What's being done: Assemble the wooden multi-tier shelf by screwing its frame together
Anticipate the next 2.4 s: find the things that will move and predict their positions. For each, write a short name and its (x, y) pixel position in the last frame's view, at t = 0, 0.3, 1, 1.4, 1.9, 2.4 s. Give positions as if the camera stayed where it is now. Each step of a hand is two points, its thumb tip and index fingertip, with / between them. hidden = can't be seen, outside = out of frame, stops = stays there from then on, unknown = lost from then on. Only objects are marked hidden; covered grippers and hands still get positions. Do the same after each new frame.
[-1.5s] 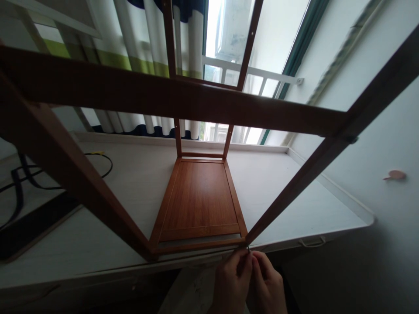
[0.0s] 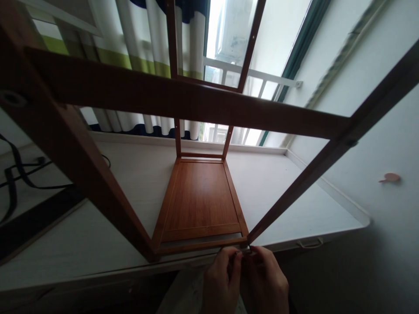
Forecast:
metal hex key: (247, 251) (248, 251) (263, 245) (262, 248) (259, 252) (270, 258)
left hand: (238, 257)/(241, 257) (239, 259)/(243, 260) (242, 255)/(243, 247) (243, 249)/(248, 244) stops
right hand: (248, 258)/(251, 249) (249, 258)/(250, 248) (252, 251)/(248, 259) (254, 251)/(252, 251) (256, 250)/(254, 257) (263, 256)/(257, 256)

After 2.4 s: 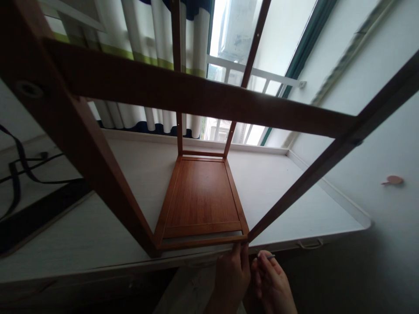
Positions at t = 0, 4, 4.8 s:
wooden multi-tier shelf: (206, 103) (225, 124) (233, 119)
left hand: (244, 247)/(246, 243) (15, 227)/(38, 193) unknown
right hand: (263, 255)/(258, 255) (330, 164)/(334, 138) (340, 142)/(340, 131)

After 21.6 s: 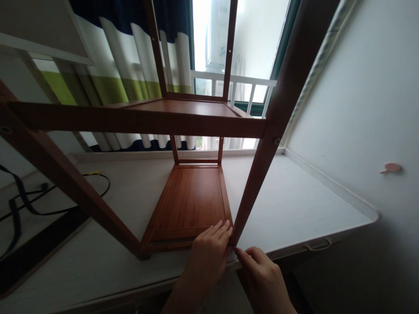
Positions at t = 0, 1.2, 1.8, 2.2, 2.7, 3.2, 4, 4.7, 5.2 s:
right hand: (247, 265)/(235, 253) (249, 262)/(236, 253) (249, 259)/(238, 256) (250, 260)/(238, 258) (248, 262)/(239, 260) (241, 255)/(235, 252) (249, 258)/(240, 258) (242, 258)/(236, 254) (242, 257)/(239, 259)

